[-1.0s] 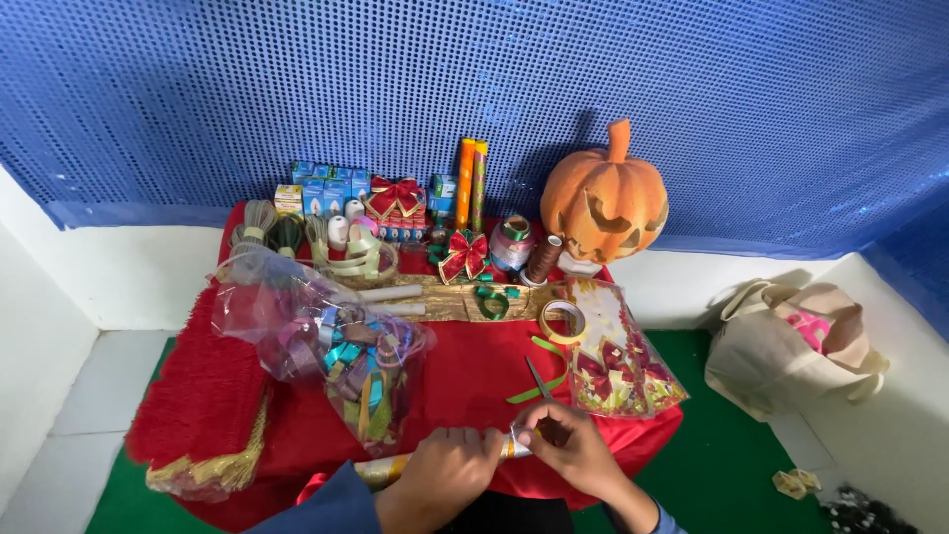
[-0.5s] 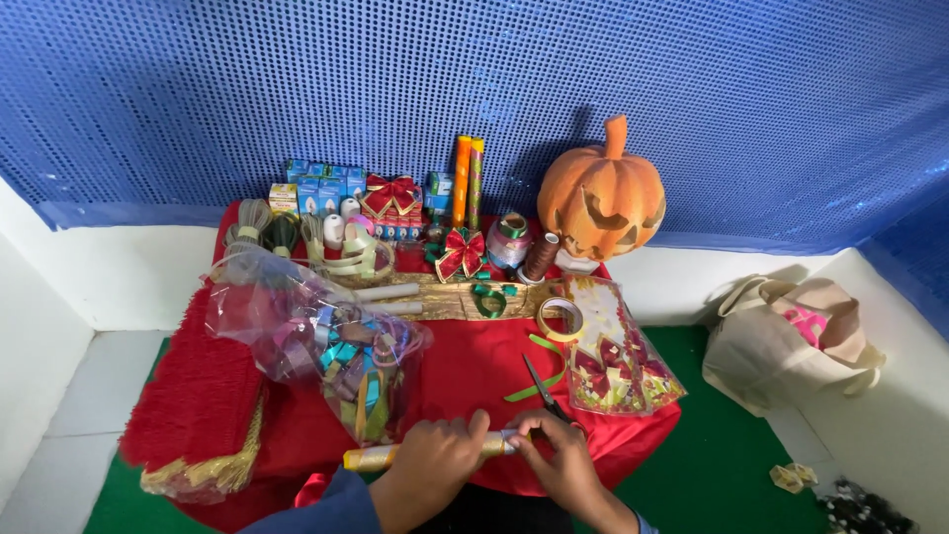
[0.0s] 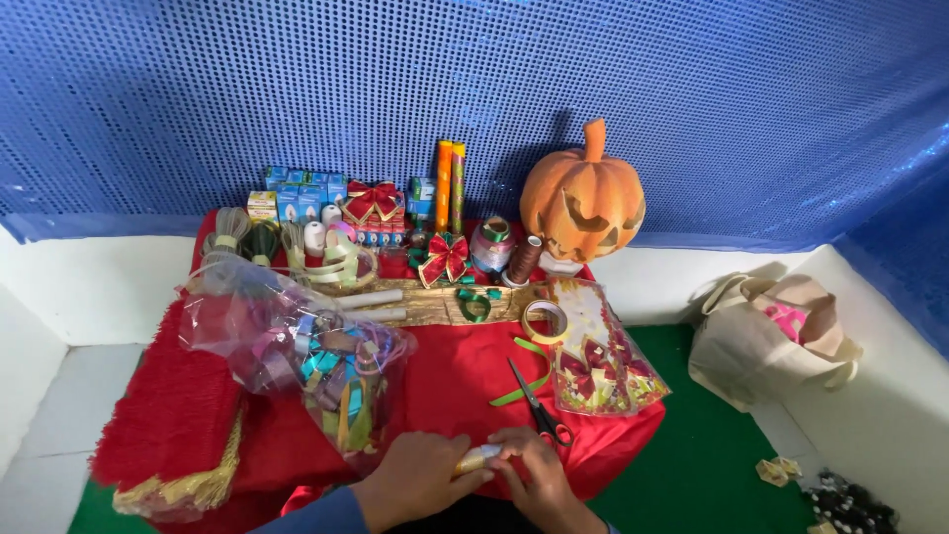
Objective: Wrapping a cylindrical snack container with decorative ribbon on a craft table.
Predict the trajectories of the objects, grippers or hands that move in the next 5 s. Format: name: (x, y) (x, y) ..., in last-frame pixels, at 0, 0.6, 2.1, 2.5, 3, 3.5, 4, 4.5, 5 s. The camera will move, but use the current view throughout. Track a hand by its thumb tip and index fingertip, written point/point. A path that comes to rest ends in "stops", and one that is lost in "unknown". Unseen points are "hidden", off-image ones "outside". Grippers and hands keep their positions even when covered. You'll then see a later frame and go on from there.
yellow ribbon-wrapped snack tube: (445, 469) (457, 478) (438, 449) (468, 375) (454, 396) (450, 401) (409, 390) (411, 383) (412, 377)
left hand: (485, 475)/(455, 464) (476, 482)/(450, 475) (489, 463)/(457, 448) (437, 462)/(437, 456) (506, 467)/(502, 417) (499, 473)/(502, 436) (461, 454)/(461, 428) (454, 456)/(451, 429) (459, 455)/(447, 432)
right hand: (490, 464)/(503, 456) (482, 473)/(489, 469) (493, 470)/(489, 443) (518, 427)/(523, 400) (500, 465)/(510, 434) (489, 478)/(498, 446) (539, 428)/(547, 404) (549, 437)/(568, 416) (545, 439)/(556, 419)

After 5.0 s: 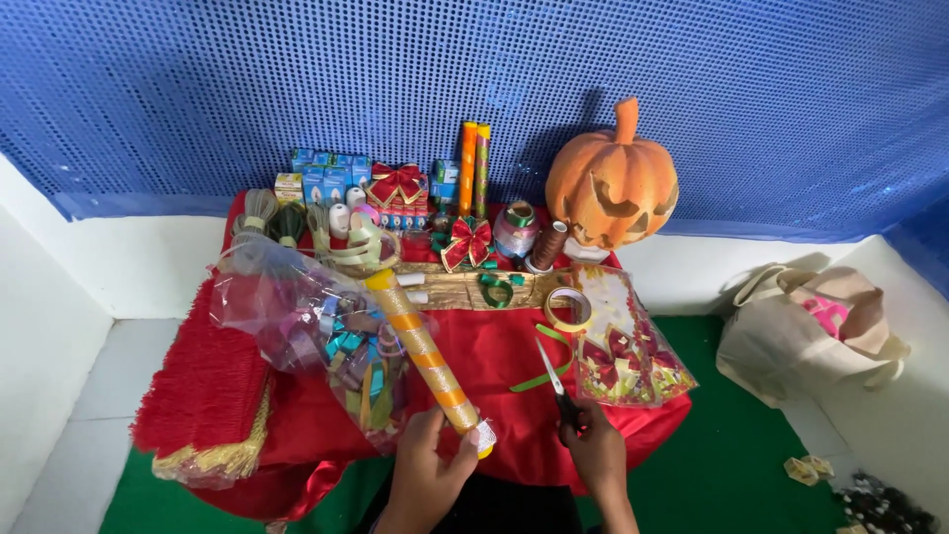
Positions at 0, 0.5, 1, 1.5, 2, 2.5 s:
yellow ribbon-wrapped snack tube: (429, 363) (450, 367) (470, 374) stops
black-handled scissors: (562, 395) (533, 490) stops
left hand: (475, 443)/(464, 419) (487, 455)/(482, 425) (501, 461)/(493, 434) stops
right hand: (563, 428)/(575, 409) (530, 490)/(508, 521) (523, 520)/(509, 530) outside/(512, 532) stops

